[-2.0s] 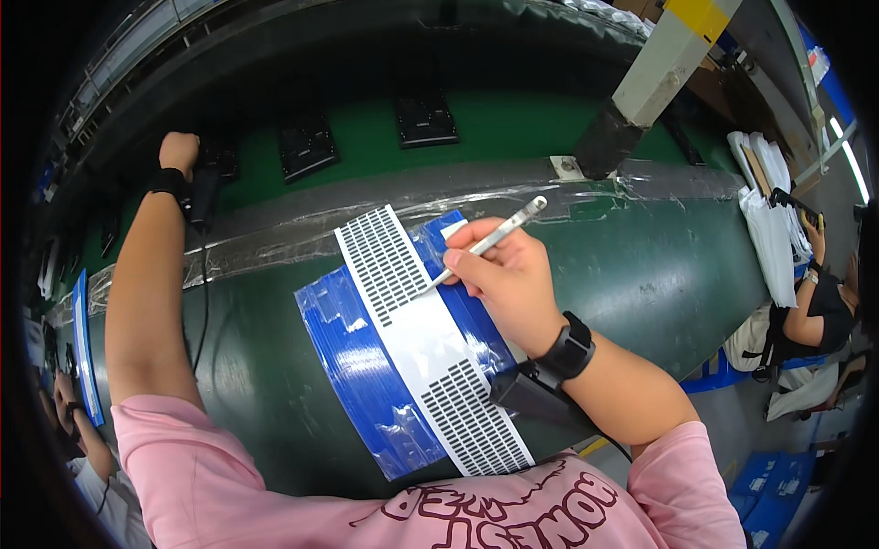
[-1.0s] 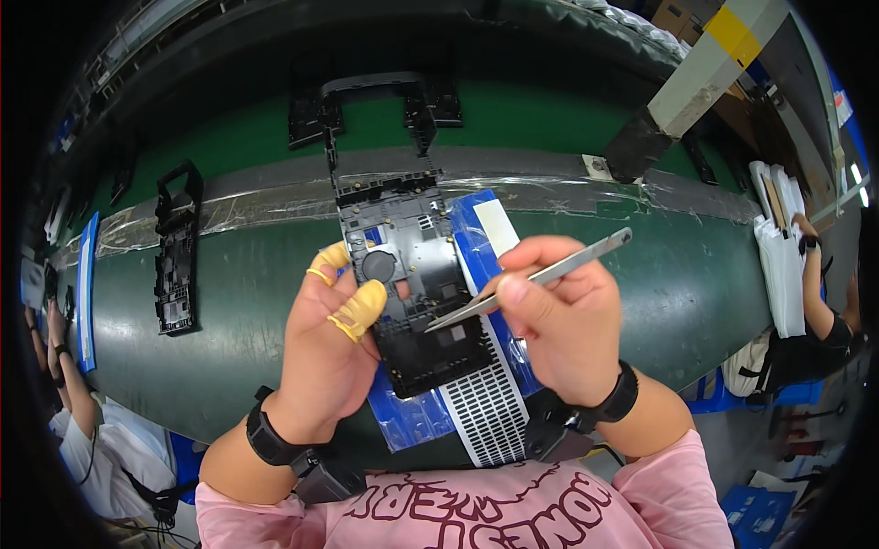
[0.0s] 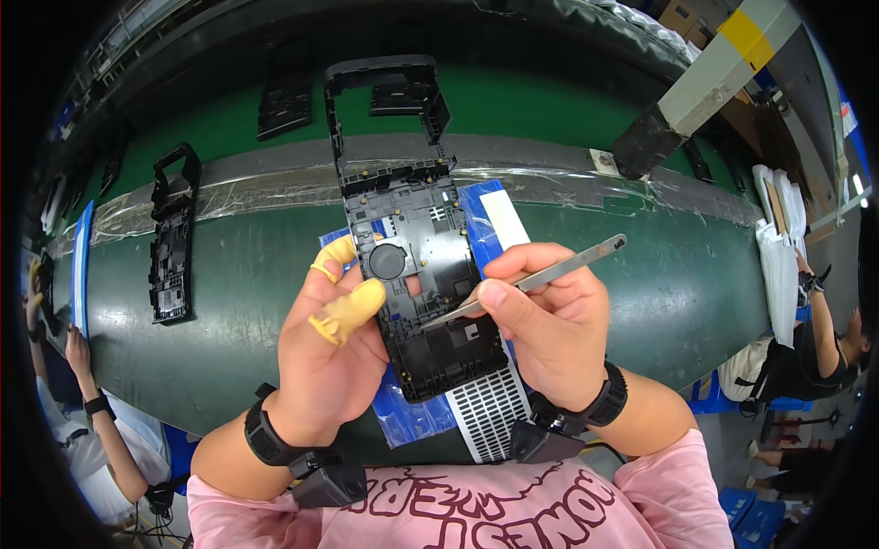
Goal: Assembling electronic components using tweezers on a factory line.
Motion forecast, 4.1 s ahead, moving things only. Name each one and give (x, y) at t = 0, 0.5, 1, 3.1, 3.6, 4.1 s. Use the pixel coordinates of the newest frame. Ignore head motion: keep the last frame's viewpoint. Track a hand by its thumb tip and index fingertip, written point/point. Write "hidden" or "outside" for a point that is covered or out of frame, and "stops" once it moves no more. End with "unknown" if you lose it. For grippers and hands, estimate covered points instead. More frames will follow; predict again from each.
metal tweezers: (527, 283) (522, 224) (487, 231) (538, 204) (557, 212) (574, 219)
black plastic device housing: (413, 247) (333, 182) (277, 210) hidden hidden hidden
black plastic device housing: (400, 86) (400, 86) (400, 86) hidden hidden (237, 78)
left hand: (384, 288)/(379, 235) (341, 279)/(279, 163) (205, 220)/(230, 182) (328, 204)/(330, 160) unknown
right hand: (492, 291)/(493, 266) (493, 230)/(495, 214) (459, 239)/(459, 225) (493, 208)/(505, 203) unknown

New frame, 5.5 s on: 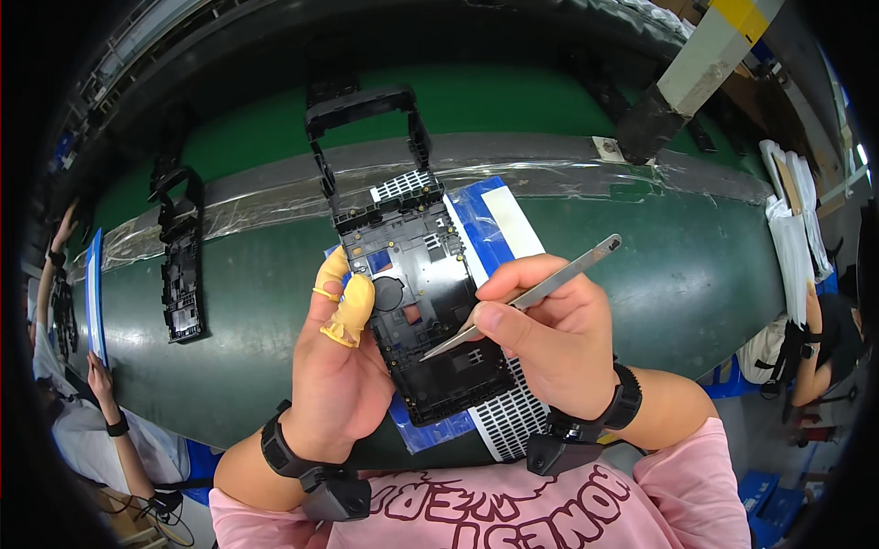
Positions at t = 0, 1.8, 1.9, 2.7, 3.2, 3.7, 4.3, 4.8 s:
metal tweezers: (526, 298) (506, 186) (512, 202) (487, 228) (531, 268) (522, 284) (511, 286) (512, 287)
black plastic device housing: (412, 274) hidden (323, 302) (277, 247) (347, 270) (395, 291) (387, 292) (385, 295)
right hand: (487, 320)/(486, 289) (463, 227)/(468, 221) (474, 236)/(476, 223) (459, 237)/(458, 224) (508, 270)/(506, 247) (492, 292)/(492, 266) (485, 295)/(483, 265) (483, 296)/(484, 269)

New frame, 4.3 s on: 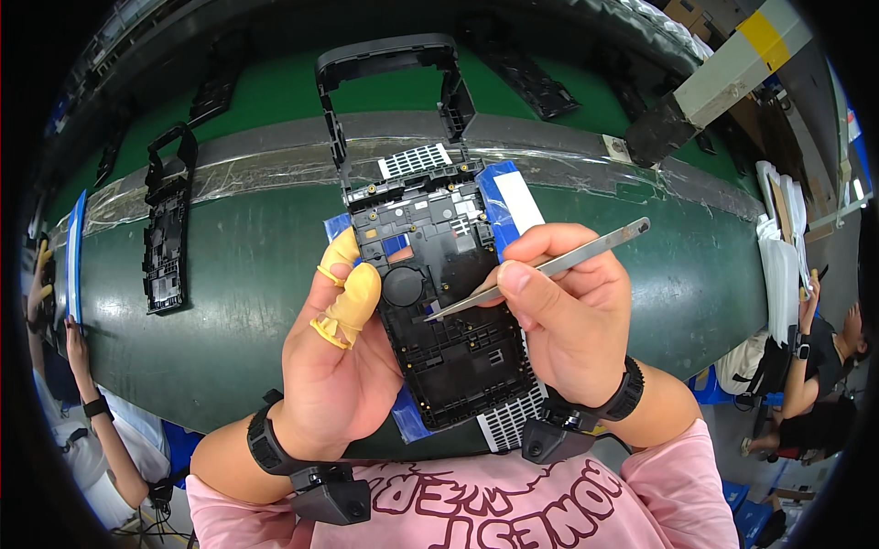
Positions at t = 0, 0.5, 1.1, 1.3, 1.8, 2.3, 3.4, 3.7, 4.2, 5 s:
metal tweezers: (541, 270) (542, 272) (628, 221) (636, 218) (638, 207) (566, 223) (511, 206) (529, 224) (549, 277) (547, 274)
black plastic device housing: (431, 264) (430, 265) (352, 131) (291, 38) stops
black plastic device housing: (526, 74) (526, 74) (526, 74) (526, 74) (526, 74) (457, 34) (314, 178) (350, 166) (431, 241) (424, 240)
left hand: (358, 256)/(404, 219) (358, 259)/(402, 219) (376, 163)/(376, 106) (264, 40)/(248, 40) (250, 18)/(247, 16) (390, 38)/(386, 50) (209, 176)/(236, 154) (257, 176)/(266, 139) (357, 227)/(388, 199) (410, 291)/(373, 200)
right hand: (513, 278)/(512, 247) (511, 279)/(513, 250) (625, 217)/(624, 201) (628, 209)/(628, 197) (629, 200)/(628, 191) (528, 227)/(530, 218) (480, 209)/(480, 200) (503, 226)/(500, 213) (520, 295)/(516, 263) (509, 290)/(509, 264)

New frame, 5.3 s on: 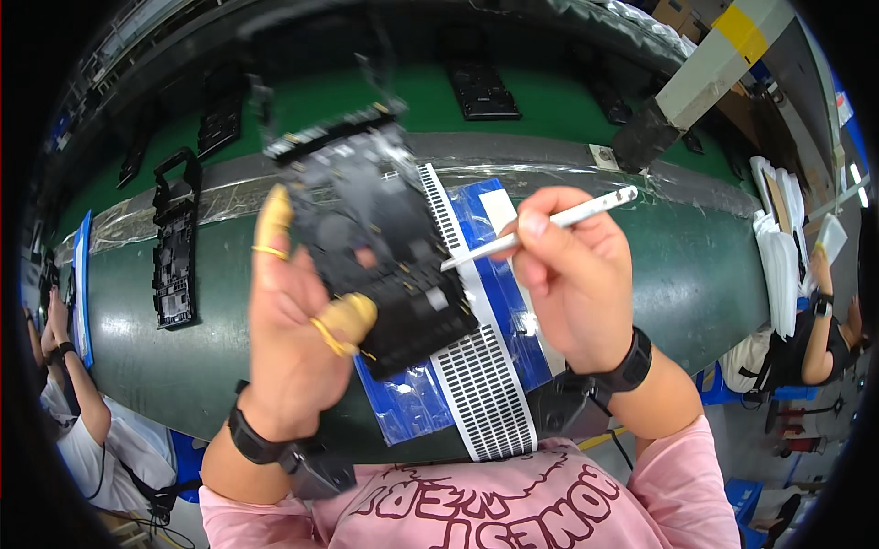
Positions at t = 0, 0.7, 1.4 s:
metal tweezers: (541, 228) (486, 220) (536, 267)
black plastic device housing: (364, 220) (265, 194) (421, 259)
left hand: (368, 309)/(298, 182) (185, 206)/(216, 167) (353, 241)/(387, 218)
right hand: (526, 224)/(517, 213) (457, 225)/(458, 213) (513, 272)/(513, 245)

